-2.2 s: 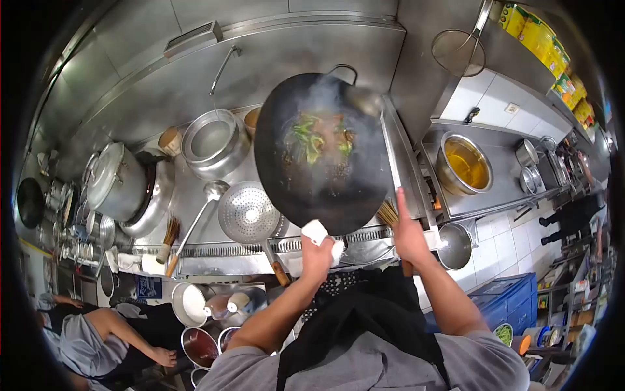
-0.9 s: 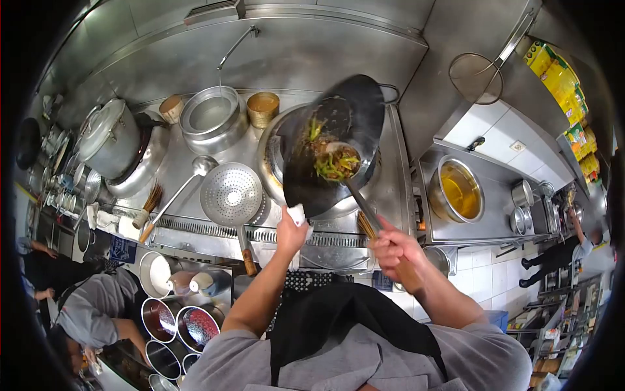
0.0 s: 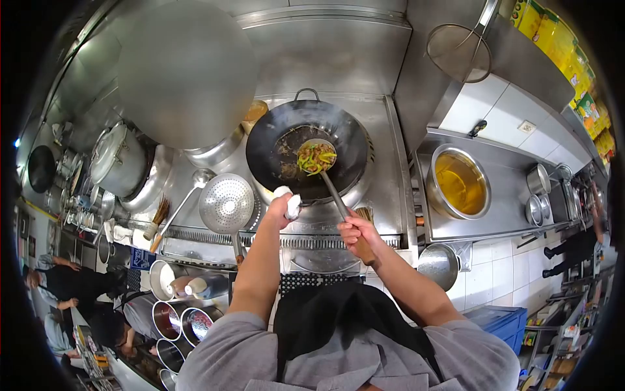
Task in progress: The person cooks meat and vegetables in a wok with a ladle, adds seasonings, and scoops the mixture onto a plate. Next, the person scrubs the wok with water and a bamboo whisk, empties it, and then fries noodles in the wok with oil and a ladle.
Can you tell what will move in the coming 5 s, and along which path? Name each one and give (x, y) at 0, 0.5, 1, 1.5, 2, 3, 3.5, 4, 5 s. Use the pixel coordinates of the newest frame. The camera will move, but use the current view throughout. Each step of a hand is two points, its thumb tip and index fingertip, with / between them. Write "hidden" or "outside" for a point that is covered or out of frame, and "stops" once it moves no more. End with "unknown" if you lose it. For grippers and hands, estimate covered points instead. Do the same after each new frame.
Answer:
black wok: (307, 152) (318, 151) (429, 368) outside outside outside outside outside (303, 162)
long steel ladle with wooden handle: (334, 194) (348, 213) outside outside outside outside outside outside (343, 193)
white cloth: (289, 201) (274, 216) (385, 316) outside outside outside outside outside (296, 210)
stir-fried meat and green vegetables: (315, 157) (330, 159) (414, 383) outside outside outside outside outside hidden
left hand: (291, 193)/(295, 196) (283, 220)/(280, 209) (384, 340)/(381, 340) outside outside outside outside outside (292, 207)/(295, 209)
right hand: (347, 217)/(343, 205) (359, 266)/(357, 244) outside outside outside outside outside outside (357, 247)/(361, 215)

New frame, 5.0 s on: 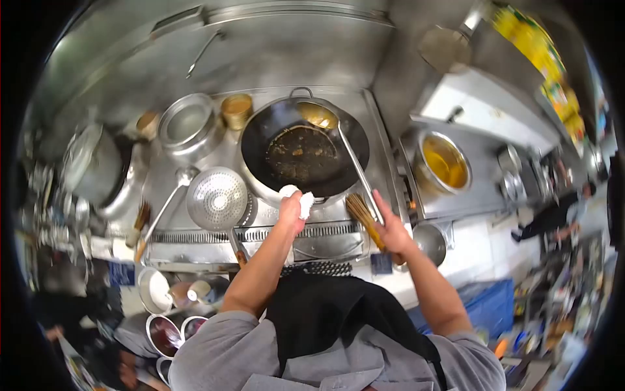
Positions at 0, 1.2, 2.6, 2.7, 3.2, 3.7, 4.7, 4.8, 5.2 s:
long steel ladle with wooden handle: (358, 171) (250, 107) (330, 144) (337, 146) (326, 154) (192, 129) (327, 142) (331, 143) (341, 134)
white cloth: (298, 198) (310, 188) (271, 222) (265, 240) (280, 252) stops
perforated steel skimmer: (217, 198) (217, 198) (217, 198) (217, 198) (219, 201) (214, 196) (293, 127) (291, 135) (265, 116)
left hand: (300, 192)/(303, 195) (309, 184)/(308, 187) (277, 216)/(272, 216) (276, 241)/(267, 233) (261, 250)/(238, 239) (234, 260)/(232, 257) (314, 156)/(311, 157) (318, 167)/(317, 168) (287, 197)/(266, 177)
right hand: (375, 222)/(378, 190) (268, 125)/(261, 107) (352, 154)/(353, 150) (370, 180)/(356, 160) (355, 206)/(351, 186) (183, 145)/(183, 142) (355, 152)/(351, 150) (348, 175)/(343, 158) (358, 168)/(355, 148)

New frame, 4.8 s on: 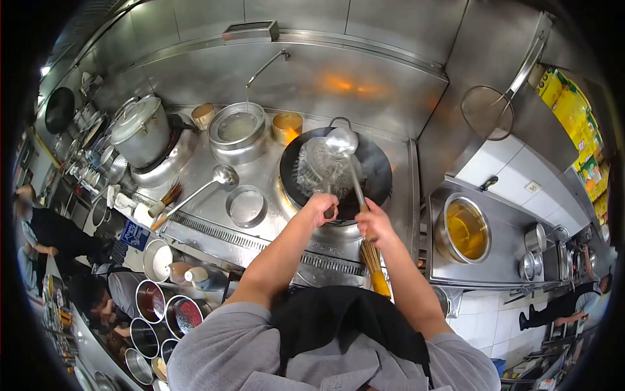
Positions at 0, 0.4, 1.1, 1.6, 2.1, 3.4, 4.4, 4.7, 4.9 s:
long steel ladle with wooden handle: (355, 183) (366, 177) (313, 193) (292, 154) (301, 153) (266, 167) (398, 283) stops
perforated steel skimmer: (325, 166) (305, 142) (241, 199) stops
bamboo whisk with yellow handle: (375, 269) (375, 269) (375, 268) (381, 194) (337, 196) (356, 161) (438, 270) (409, 205) (379, 225)
left hand: (337, 202)/(336, 203) (301, 220)/(288, 197) (286, 231)/(261, 194) (273, 119)/(272, 129) (288, 112)/(288, 124) (214, 151)/(220, 162) (399, 326)/(404, 327) (371, 274)/(376, 263) (284, 267)/(269, 252)
right hand: (360, 217)/(362, 200) (370, 212)/(375, 193) (363, 267)/(364, 252) (374, 216)/(384, 194) (357, 198)/(354, 190) (358, 189)/(366, 164) (440, 307)/(458, 283) (398, 247)/(420, 226) (380, 258)/(393, 233)

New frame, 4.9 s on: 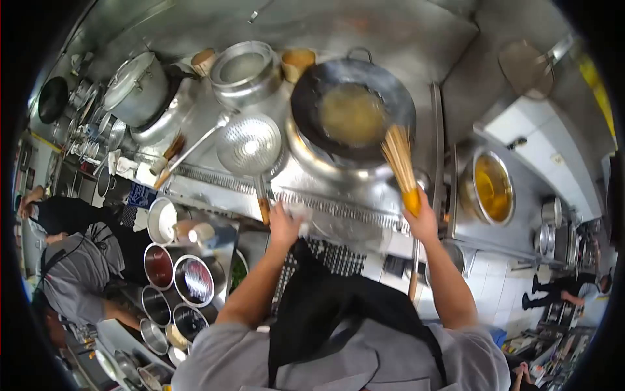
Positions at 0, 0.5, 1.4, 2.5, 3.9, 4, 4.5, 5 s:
white cloth: (296, 217) (278, 200) (295, 134) (293, 130) (275, 132) (291, 125) (293, 134) (295, 132)
bamboo whisk with yellow handle: (402, 171) (318, 108) (368, 116) (386, 133) (367, 114) (353, 100) (377, 94) (334, 86)
left hand: (298, 217)/(282, 201) (276, 200)/(277, 190) (297, 131)/(293, 134) (298, 130)/(283, 123) (278, 123)/(278, 129) (295, 120)/(285, 121) (297, 132)/(298, 129) (298, 132)/(283, 128)
right hand: (405, 210)/(422, 183) (324, 114)/(330, 110) (378, 115)/(383, 114) (405, 140)/(406, 135) (382, 118)/(391, 121) (357, 111)/(363, 116) (387, 107)/(392, 104) (333, 103)/(343, 98)

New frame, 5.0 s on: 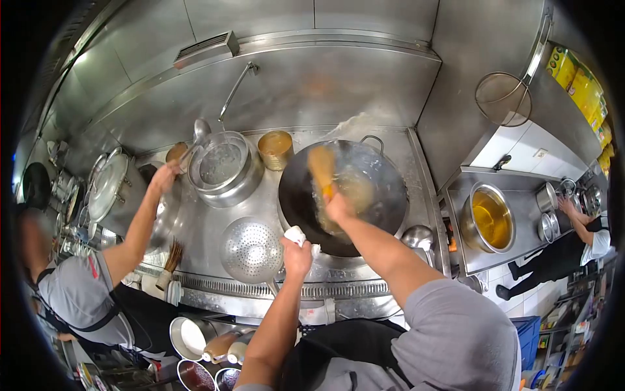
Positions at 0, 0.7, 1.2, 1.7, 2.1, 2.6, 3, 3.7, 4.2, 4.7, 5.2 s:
black wok: (343, 197) (342, 198) (340, 198) (340, 197) (339, 199) (337, 200) (337, 199) (340, 199) (341, 199) (347, 214) (385, 212)
white cloth: (300, 239) (297, 240) (296, 238) (298, 239) (298, 237) (299, 240) (300, 240) (295, 237) (292, 236) (290, 248) (325, 230)
bamboo whisk with yellow handle: (323, 176) (327, 207) (344, 197) (333, 191) (314, 215) (318, 211) (346, 189) (342, 218) (328, 198) (436, 254) (448, 256)
left hand: (305, 242)/(288, 239) (305, 239)/(293, 236) (302, 240)/(291, 233) (304, 238)/(294, 233) (305, 240)/(287, 237) (306, 240)/(289, 236) (304, 240)/(288, 235) (302, 242)/(294, 232) (298, 230)/(297, 232) (295, 251)/(295, 242) (334, 237)/(314, 225)
right hand: (327, 195)/(335, 186) (341, 226)/(344, 214) (358, 214)/(360, 203) (349, 205)/(351, 193) (333, 231)/(333, 217) (333, 227)/(333, 217) (351, 196)/(360, 196) (357, 233)/(361, 225) (339, 212)/(345, 204) (446, 267)/(443, 260) (456, 266)/(451, 258)

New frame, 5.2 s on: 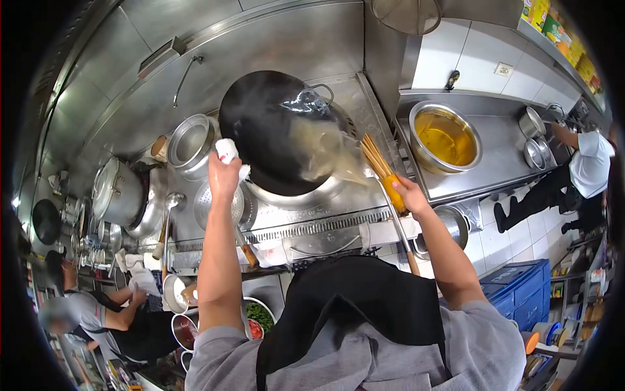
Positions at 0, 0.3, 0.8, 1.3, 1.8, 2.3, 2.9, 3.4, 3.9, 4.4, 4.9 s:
black wok: (283, 133) (289, 120) (280, 132) (283, 140) (285, 139) stops
white cloth: (230, 156) (246, 131) (232, 183) (274, 184) (276, 186) (278, 187) (278, 186) (276, 187) (277, 188) (262, 214) (277, 245)
bamboo whisk with yellow handle: (384, 174) (365, 144) (349, 138) (298, 96) (322, 65) (286, 145) (309, 108) (260, 161) (259, 139) (344, 67) (355, 210)
left hand: (235, 160)/(224, 155) (252, 138)/(233, 130) (241, 190)/(231, 181) (277, 181)/(276, 183) (279, 181)/(278, 185) (281, 184)/(282, 186) (280, 184)/(280, 184) (280, 186)/(279, 186) (280, 185)/(279, 186) (262, 208)/(269, 213) (277, 250)/(270, 237)
right hand: (393, 183)/(393, 177) (368, 148)/(365, 152) (359, 144)/(360, 146) (299, 108)/(308, 100) (331, 81)/(343, 78) (307, 152)/(304, 142) (322, 116)/(328, 111) (280, 168)/(277, 158) (273, 153)/(278, 144) (344, 91)/(364, 76) (375, 231)/(381, 214)

